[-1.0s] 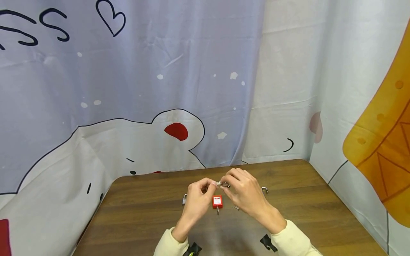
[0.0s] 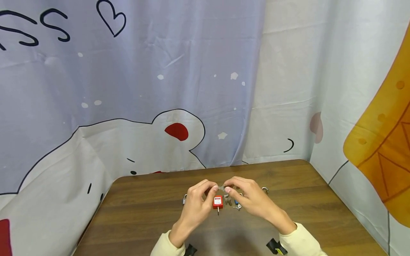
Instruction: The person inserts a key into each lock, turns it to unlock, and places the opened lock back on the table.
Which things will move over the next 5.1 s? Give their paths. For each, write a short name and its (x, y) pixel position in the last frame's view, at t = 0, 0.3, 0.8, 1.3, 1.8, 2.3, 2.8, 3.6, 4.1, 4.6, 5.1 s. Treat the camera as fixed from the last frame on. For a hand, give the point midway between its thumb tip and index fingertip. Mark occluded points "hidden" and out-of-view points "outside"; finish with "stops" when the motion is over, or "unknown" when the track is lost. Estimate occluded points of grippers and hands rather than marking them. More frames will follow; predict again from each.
bunch of silver keys: (227, 196) (227, 200) (228, 204) (233, 201) (242, 199) (246, 202) (246, 204) (244, 205) (245, 206) (246, 206) (246, 201)
left hand: (216, 187) (216, 188) (217, 190) (204, 182) (192, 181) (187, 186) (186, 197) (187, 201) (187, 201) (186, 200) (186, 194)
right hand: (222, 187) (222, 194) (224, 199) (229, 196) (238, 194) (242, 197) (242, 199) (240, 200) (240, 201) (240, 200) (241, 195)

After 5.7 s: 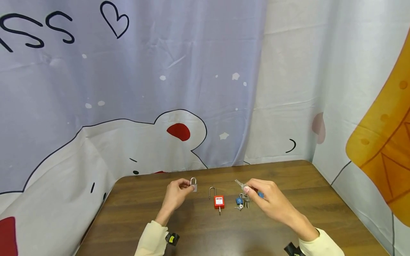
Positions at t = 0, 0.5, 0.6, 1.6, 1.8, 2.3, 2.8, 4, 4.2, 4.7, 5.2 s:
silver padlock: (193, 186) (198, 179) (198, 177) (201, 176) (201, 177) (206, 181) (212, 184) (217, 189) stops
bunch of silver keys: (245, 195) (241, 194) (240, 194) (224, 201) (221, 202) (221, 203) (222, 204) (226, 207) (225, 207) (222, 205) (220, 207)
left hand: (191, 185) (196, 178) (196, 176) (198, 175) (199, 176) (203, 179) (208, 183) (214, 188) stops
right hand: (241, 190) (238, 189) (236, 190) (220, 195) (219, 196) (217, 195) (218, 196) (221, 202) (221, 204) (218, 203) (226, 187)

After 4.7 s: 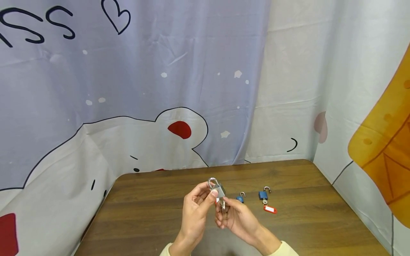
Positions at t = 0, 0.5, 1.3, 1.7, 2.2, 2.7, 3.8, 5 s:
silver padlock: (218, 190) (218, 191) (222, 197) (222, 198) (223, 199) (222, 199) (221, 200) (203, 194)
bunch of silver keys: (223, 204) (221, 205) (221, 213) (221, 213) (221, 215) (220, 215) (215, 217) (200, 207)
left hand: (214, 187) (216, 188) (220, 195) (220, 196) (220, 197) (220, 197) (218, 199) (200, 191)
right hand: (219, 202) (227, 186) (221, 188) (220, 192) (220, 193) (220, 190) (231, 187) (232, 192)

